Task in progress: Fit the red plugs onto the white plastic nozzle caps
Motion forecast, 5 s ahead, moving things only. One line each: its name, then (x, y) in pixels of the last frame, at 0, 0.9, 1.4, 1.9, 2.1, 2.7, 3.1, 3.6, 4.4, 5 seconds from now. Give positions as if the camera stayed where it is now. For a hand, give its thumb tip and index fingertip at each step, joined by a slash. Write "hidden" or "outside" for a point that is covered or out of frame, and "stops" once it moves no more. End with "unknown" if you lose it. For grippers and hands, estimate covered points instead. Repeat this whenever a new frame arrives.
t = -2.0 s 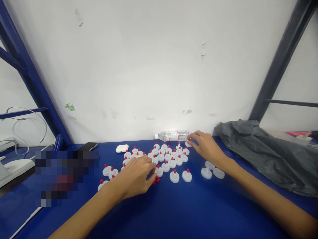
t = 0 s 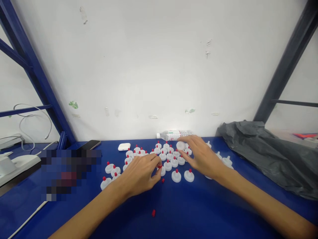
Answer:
white plastic nozzle cap: (181, 145) (171, 164) (172, 165) (171, 159) (169, 168) (171, 165) (193, 145) (191, 148) stops
white plastic nozzle cap: (209, 145) (209, 145) (209, 145) (209, 145) (209, 145) (209, 145) (209, 145) (209, 145) (205, 141) (202, 139)
small red plug: (159, 167) hidden hidden (167, 162) (169, 164) (176, 169) (184, 156) (192, 145) stops
left hand: (158, 169)/(159, 170) (162, 166)/(164, 167) (162, 167)/(167, 167) (169, 165)/(167, 150) (175, 180)/(177, 161) (171, 168)/(172, 172) (164, 181)/(163, 178) (162, 177)/(164, 177) (165, 176)/(167, 179) (163, 170)/(168, 168)
right hand: (182, 150)/(177, 141) (174, 168)/(165, 161) (173, 169)/(166, 163) (178, 168)/(173, 163) (180, 174)/(170, 171) (178, 169)/(174, 165) (194, 142)/(195, 143) (202, 137)/(203, 137) (197, 139)/(195, 138) (201, 140)/(200, 137)

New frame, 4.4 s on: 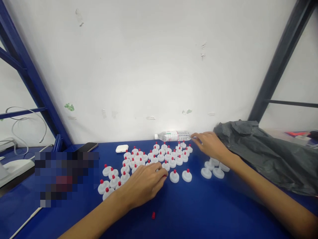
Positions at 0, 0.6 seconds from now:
left hand: (164, 177)/(166, 180) (161, 171)/(166, 169)

